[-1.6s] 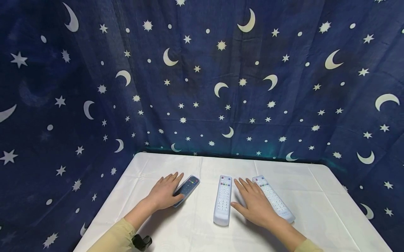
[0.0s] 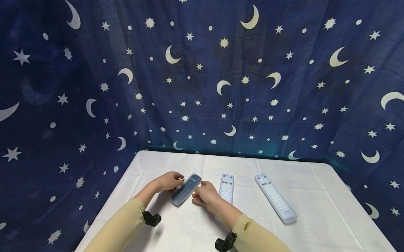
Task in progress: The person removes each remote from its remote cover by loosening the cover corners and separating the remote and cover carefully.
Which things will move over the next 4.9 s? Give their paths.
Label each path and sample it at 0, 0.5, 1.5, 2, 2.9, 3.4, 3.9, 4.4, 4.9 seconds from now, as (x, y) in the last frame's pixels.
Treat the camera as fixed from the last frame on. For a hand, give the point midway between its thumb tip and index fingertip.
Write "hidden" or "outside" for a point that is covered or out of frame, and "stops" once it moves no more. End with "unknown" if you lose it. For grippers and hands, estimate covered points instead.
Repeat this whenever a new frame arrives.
black remote control: (186, 190) (186, 190) (189, 184) (190, 177) (188, 178) (184, 184) (184, 193) stops
translucent silicone remote cover: (186, 190) (186, 190) (189, 184) (190, 177) (188, 178) (184, 184) (184, 193) stops
left hand: (184, 182) (185, 186) (186, 180) (185, 175) (183, 176) (183, 183) (184, 192) (183, 185) (184, 183)
right hand: (199, 188) (193, 191) (196, 181) (196, 176) (194, 178) (191, 186) (192, 190) (194, 187) (192, 185)

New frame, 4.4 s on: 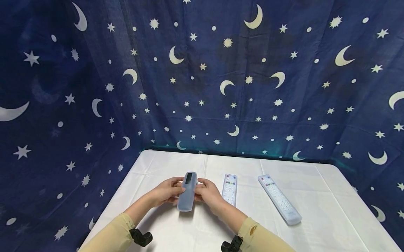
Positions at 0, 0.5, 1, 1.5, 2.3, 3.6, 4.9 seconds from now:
black remote control: (187, 191) (189, 190) (189, 185) stops
translucent silicone remote cover: (187, 192) (189, 191) (189, 186) stops
left hand: (186, 185) (187, 183) (185, 178) (186, 175) (187, 166) (190, 169) (190, 180)
right hand: (197, 186) (195, 185) (195, 181) (196, 178) (195, 167) stops

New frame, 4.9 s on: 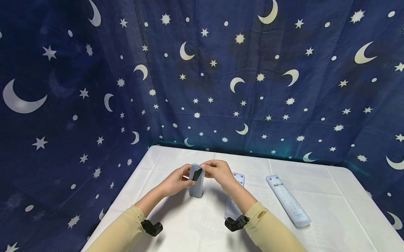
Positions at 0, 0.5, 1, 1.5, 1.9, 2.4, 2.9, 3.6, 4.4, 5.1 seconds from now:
left hand: (198, 177) (198, 175) (197, 174) (194, 164) (193, 164) (194, 165) (196, 164) (195, 168) (195, 169) (191, 175)

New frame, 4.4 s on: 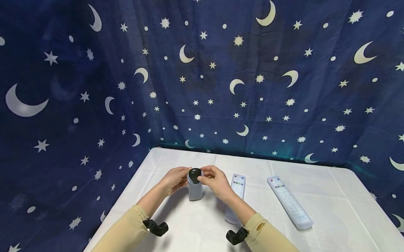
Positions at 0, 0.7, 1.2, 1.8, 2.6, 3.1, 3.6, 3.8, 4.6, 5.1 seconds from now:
left hand: (195, 171) (191, 177) (190, 180) (190, 184) stops
right hand: (201, 173) (205, 174) (203, 177) (204, 185) (205, 185) (209, 170) (203, 166) stops

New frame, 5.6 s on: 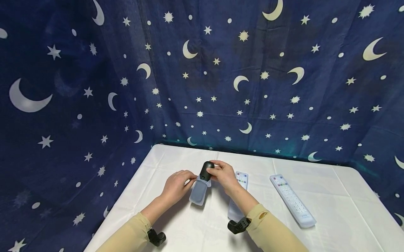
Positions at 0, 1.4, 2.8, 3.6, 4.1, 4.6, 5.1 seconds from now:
translucent silicone remote cover: (199, 192) (200, 199) stops
left hand: (197, 181) (208, 188) (197, 189) (208, 191) (201, 187) (196, 189) (197, 190)

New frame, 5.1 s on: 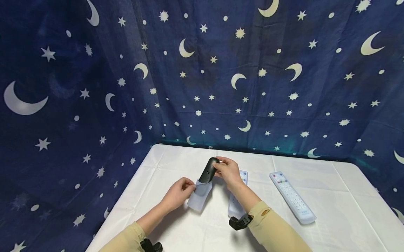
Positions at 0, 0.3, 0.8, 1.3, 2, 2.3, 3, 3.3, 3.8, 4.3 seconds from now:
black remote control: (206, 176) (206, 176) (206, 178) (205, 180) (208, 179) (209, 177) (211, 167) (221, 160) (215, 166) (206, 168)
translucent silicone remote cover: (199, 197) (199, 197) (202, 199) (200, 201) (203, 203) (202, 202) (197, 196) (192, 200) (186, 193) (180, 189)
left hand: (196, 189) (201, 194) (204, 193) (202, 194) (203, 192) (202, 195) (197, 192) (193, 196) (187, 188) (179, 183)
right hand: (215, 162) (214, 163) (210, 165) (210, 166) (213, 168) (214, 168) (218, 158) (230, 152) (222, 158) (208, 166)

